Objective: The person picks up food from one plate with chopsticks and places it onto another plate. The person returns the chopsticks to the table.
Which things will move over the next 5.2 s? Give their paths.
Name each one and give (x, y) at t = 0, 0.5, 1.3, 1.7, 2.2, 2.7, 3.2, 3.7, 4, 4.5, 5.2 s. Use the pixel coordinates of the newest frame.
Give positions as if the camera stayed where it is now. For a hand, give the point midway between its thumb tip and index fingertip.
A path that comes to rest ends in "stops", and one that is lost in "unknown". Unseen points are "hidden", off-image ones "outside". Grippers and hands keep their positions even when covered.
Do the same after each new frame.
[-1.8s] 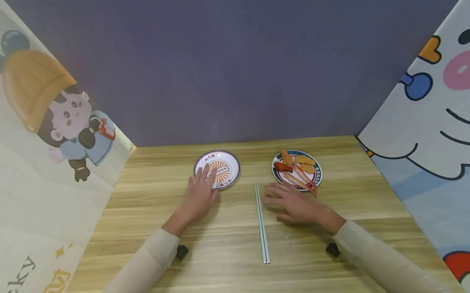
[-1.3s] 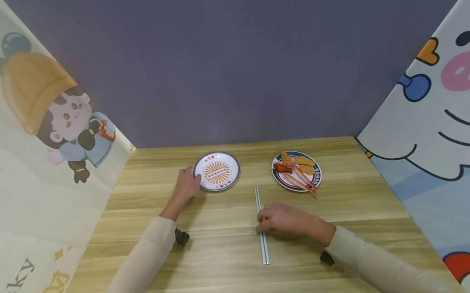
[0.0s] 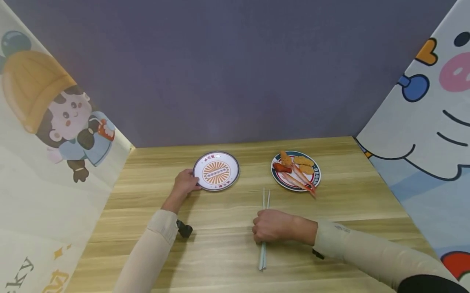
pair of pale green chopsticks: (264, 229) (265, 224) (267, 198) (266, 202) (267, 202) (269, 201) (266, 199) (269, 200) (271, 197) (288, 171) (312, 157)
right hand: (265, 242) (263, 234) (266, 200) (265, 204) (266, 208) (268, 206) (264, 206) (266, 208) (267, 203) (278, 174) (310, 152)

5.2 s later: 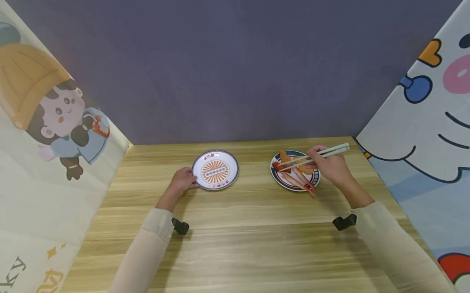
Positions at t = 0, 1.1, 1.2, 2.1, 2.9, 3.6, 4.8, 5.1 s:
pair of pale green chopsticks: (314, 157) (320, 163) (319, 162) (321, 165) (316, 159) (287, 159) (260, 167) (260, 167)
reddish-brown chicken drumstick: (280, 166) (281, 166) (280, 166) (280, 165) (271, 157) (245, 161) (224, 171) (224, 171)
right hand: (311, 152) (323, 155) (323, 155) (327, 159) (322, 152) (292, 152) (265, 159) (265, 160)

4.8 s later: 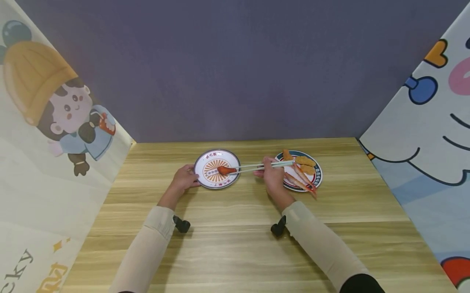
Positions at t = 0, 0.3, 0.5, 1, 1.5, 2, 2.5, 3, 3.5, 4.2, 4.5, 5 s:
pair of pale green chopsticks: (261, 167) (262, 167) (265, 166) (282, 160) (306, 159) (332, 162) (339, 168) (337, 172) (337, 170) (335, 163) (331, 160) (321, 153)
red and white crab leg: (298, 183) (298, 183) (298, 183) (298, 183) (298, 183) (298, 183) (298, 183) (301, 183) (299, 179) (291, 171) (286, 168) (275, 160)
right hand: (266, 159) (266, 159) (270, 158) (286, 153) (311, 152) (330, 156) (339, 163) (340, 165) (343, 162) (339, 156) (335, 153) (325, 146)

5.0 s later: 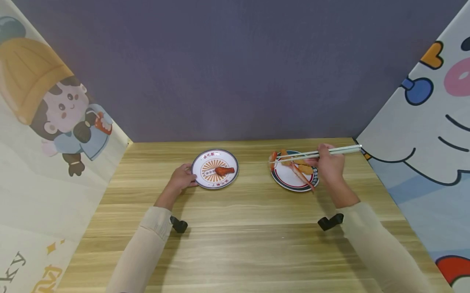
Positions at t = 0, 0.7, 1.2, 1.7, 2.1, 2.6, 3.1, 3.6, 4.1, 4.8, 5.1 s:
pair of pale green chopsticks: (319, 153) (290, 147) (271, 149) (259, 153) (256, 156) (264, 154) (276, 154) (297, 155) (320, 159) (339, 169) (339, 171)
red and white crab leg: (273, 160) (251, 152) (236, 155) (228, 161) (223, 164) stops
right hand: (323, 146) (298, 138) (276, 140) (261, 146) (259, 148) (266, 147) (279, 149) (300, 149) (322, 152) (343, 162) (344, 163)

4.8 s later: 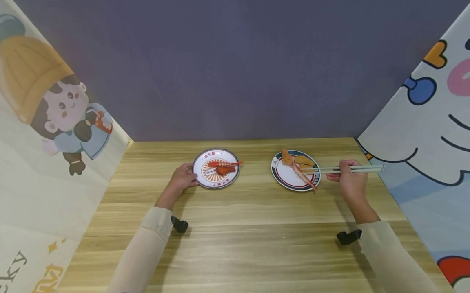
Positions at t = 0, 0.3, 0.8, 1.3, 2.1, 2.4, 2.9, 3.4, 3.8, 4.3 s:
pair of pale green chopsticks: (341, 169) (341, 171) (339, 173) (343, 176) (343, 174) (338, 172) (319, 168) (296, 166) (278, 166) (256, 169)
red and white crab leg: (303, 175) (303, 175) (303, 176) (304, 173) (300, 169) (295, 167) (279, 166) (259, 168) (244, 170) (225, 175)
right hand: (345, 162) (346, 163) (344, 167) (351, 170) (350, 168) (343, 166) (324, 162) (302, 159) (284, 159) (262, 161)

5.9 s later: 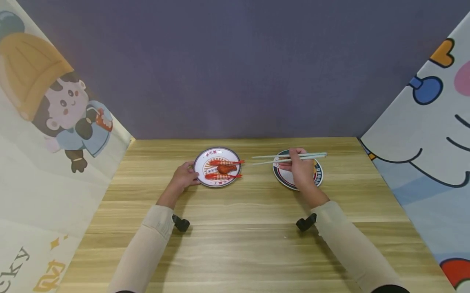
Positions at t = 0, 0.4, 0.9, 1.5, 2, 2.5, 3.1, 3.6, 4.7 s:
pair of pale green chopsticks: (289, 158) (315, 156) (329, 153) (328, 154) (328, 155) (329, 158) (330, 158) (330, 158) (294, 155)
golden fried chicken drumstick: (287, 160) (287, 160) (287, 160) (287, 160) (287, 161) (287, 160) (285, 159) (284, 156) (254, 156)
right hand: (294, 150) (319, 148) (331, 147) (330, 147) (331, 148) (336, 151) (338, 151) (340, 151) (303, 148)

